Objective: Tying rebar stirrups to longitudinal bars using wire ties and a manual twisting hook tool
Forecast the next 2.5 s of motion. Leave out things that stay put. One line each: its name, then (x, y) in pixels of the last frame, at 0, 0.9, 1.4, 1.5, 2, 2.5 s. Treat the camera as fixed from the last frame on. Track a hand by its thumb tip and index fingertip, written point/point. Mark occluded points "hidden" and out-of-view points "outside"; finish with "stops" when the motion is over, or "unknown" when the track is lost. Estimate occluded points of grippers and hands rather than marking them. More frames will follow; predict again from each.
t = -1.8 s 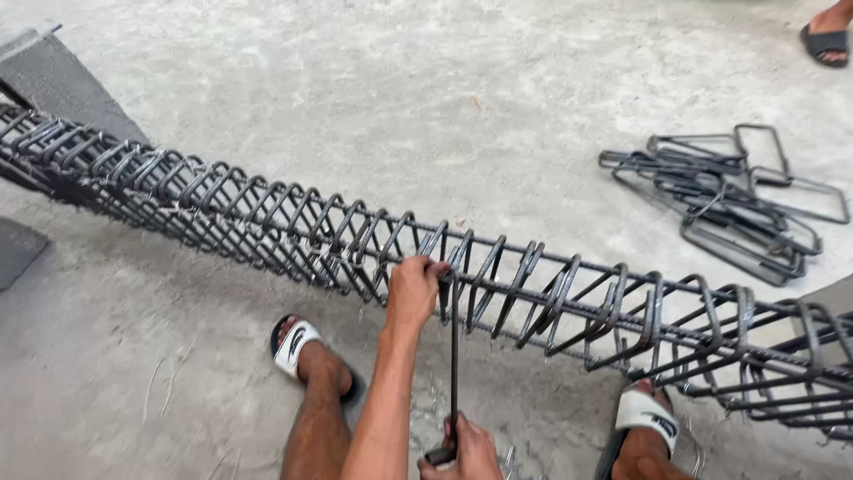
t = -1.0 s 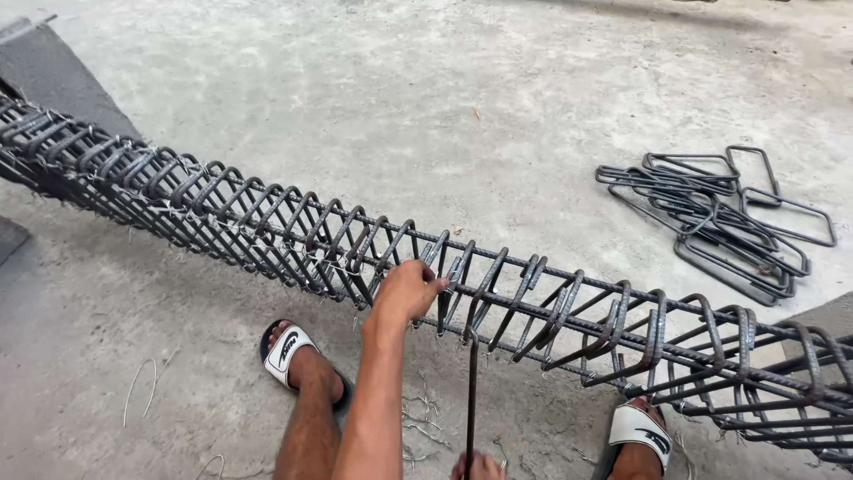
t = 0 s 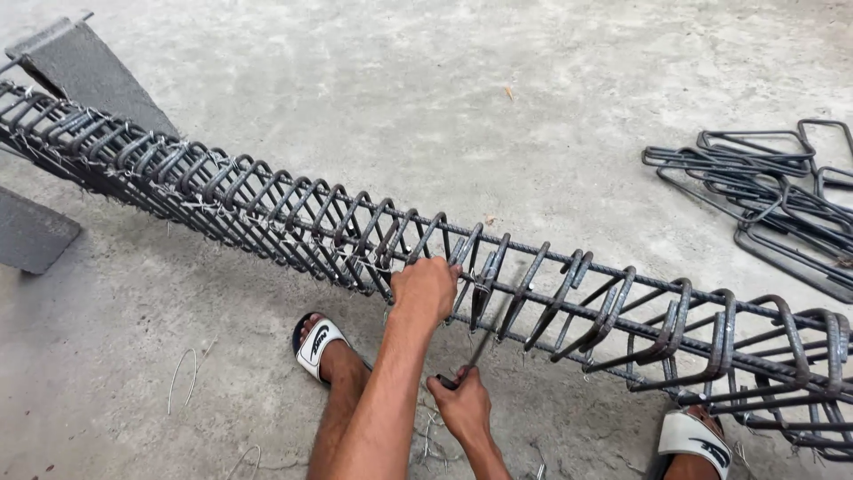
steel twisting hook tool: (480, 347) (478, 349) (486, 359) (482, 368) (461, 396) (445, 337)
silver wire tie: (477, 283) (480, 288) (489, 286) (480, 284) (459, 284) (450, 287)
left hand: (454, 268)/(437, 285) (468, 255)/(443, 266) (469, 258)/(448, 246) (467, 255)/(449, 244) (428, 243)/(404, 234) (425, 245)/(411, 257)
right hand: (434, 380)/(457, 383) (444, 392)/(468, 386) (447, 423)/(473, 411) (444, 439)/(470, 424) (428, 475)/(455, 457) (402, 376)/(433, 378)

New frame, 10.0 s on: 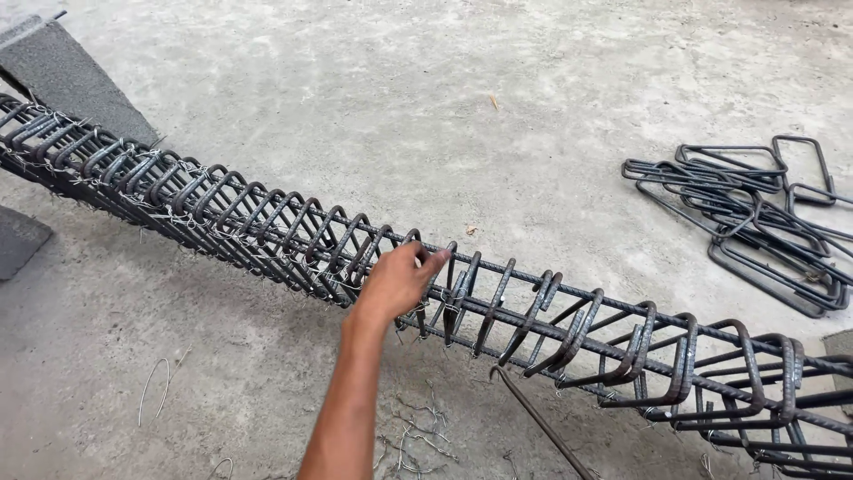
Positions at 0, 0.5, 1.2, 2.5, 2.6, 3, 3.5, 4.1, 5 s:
steel twisting hook tool: hidden (550, 381) (528, 371) (481, 380) (479, 381) (480, 366) (470, 384) (487, 384) (494, 371)
left hand: (445, 257)/(430, 268) (452, 299)/(445, 294) (445, 285)/(443, 294) stops

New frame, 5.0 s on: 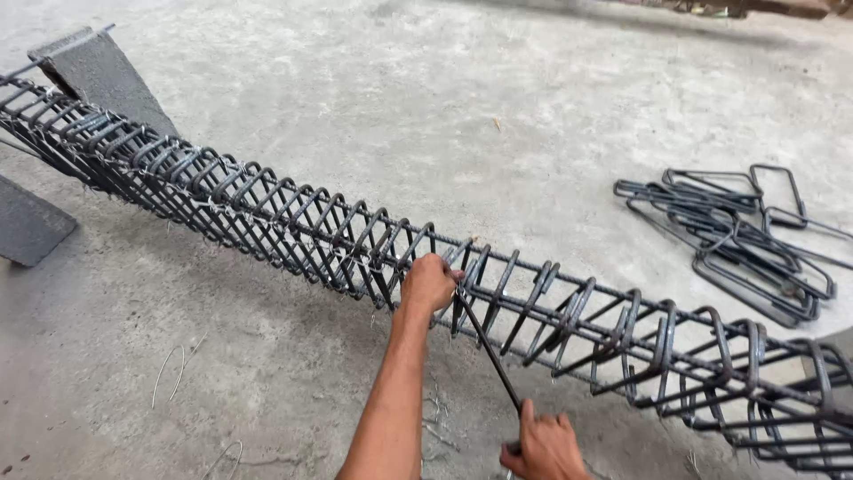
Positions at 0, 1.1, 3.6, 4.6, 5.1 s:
steel twisting hook tool: (496, 363) (555, 301) hidden (665, 321) (589, 335)
left hand: (456, 275)/(450, 283) (448, 271)/(433, 275) (445, 266)/(428, 273) (381, 243)/(369, 250) (344, 265)/(343, 271)
right hand: (504, 445)/(531, 415) (557, 386)/(565, 367) (800, 366)/(798, 310) (717, 397)/(682, 372) unknown

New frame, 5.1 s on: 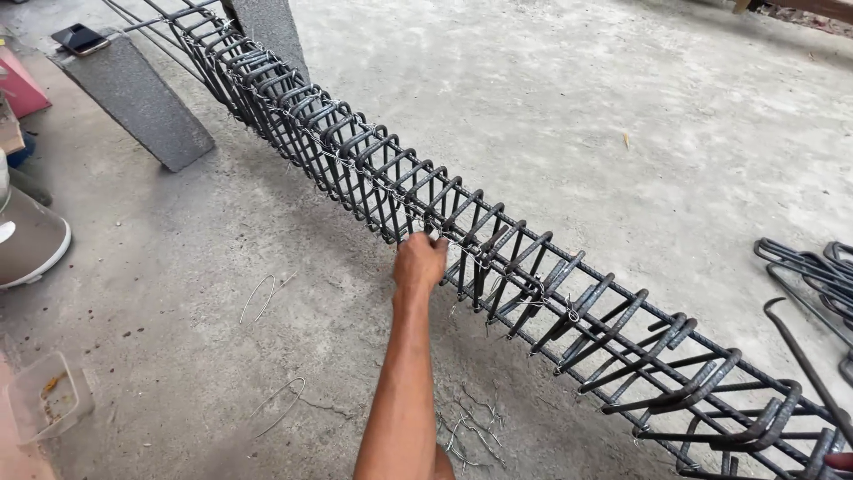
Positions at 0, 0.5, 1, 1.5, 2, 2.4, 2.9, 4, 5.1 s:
steel twisting hook tool: (700, 407) (588, 388) (527, 344) (524, 340) (523, 343) (496, 352) (490, 349) (495, 353) (494, 344)
left hand: (447, 248)/(443, 253) (478, 255)/(473, 254) (471, 255)/(471, 260) (463, 257)/(469, 261) (470, 251)/(471, 260) (470, 252)/(469, 255) (472, 252)/(468, 256) (470, 252)/(466, 257) (469, 257)/(468, 265)

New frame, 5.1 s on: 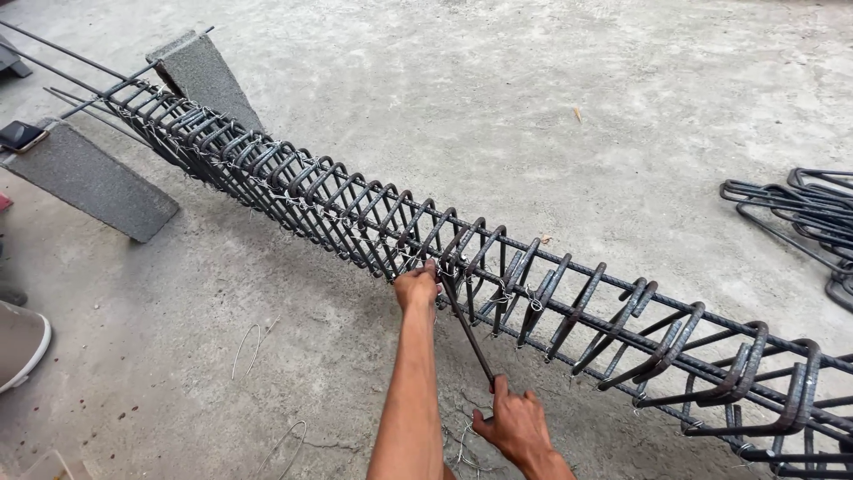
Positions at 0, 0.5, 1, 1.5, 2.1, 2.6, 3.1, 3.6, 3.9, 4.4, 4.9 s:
steel twisting hook tool: (473, 343) (484, 344) (470, 349) (460, 351) (446, 361) (461, 358) (469, 362) (475, 354) (458, 356) (456, 354) (469, 356)
left hand: (430, 264)/(431, 272) (431, 262)/(427, 272) (429, 261)/(428, 272) (429, 263)/(426, 268) (429, 265)/(430, 276) (428, 260)/(429, 268) (422, 256)/(425, 267) (447, 282)/(450, 284) (452, 277)/(443, 282) (447, 278)/(440, 277) (440, 279)/(438, 275)
right hand: (480, 412)/(497, 392) (499, 401)/(513, 383) (477, 415)/(490, 395) (451, 440)/(470, 417) (434, 448)/(443, 425) (475, 408)/(461, 404) (505, 415)/(477, 409) (501, 373)/(469, 382) (479, 373)/(456, 384) (481, 370)/(453, 385) (509, 382)/(477, 392)

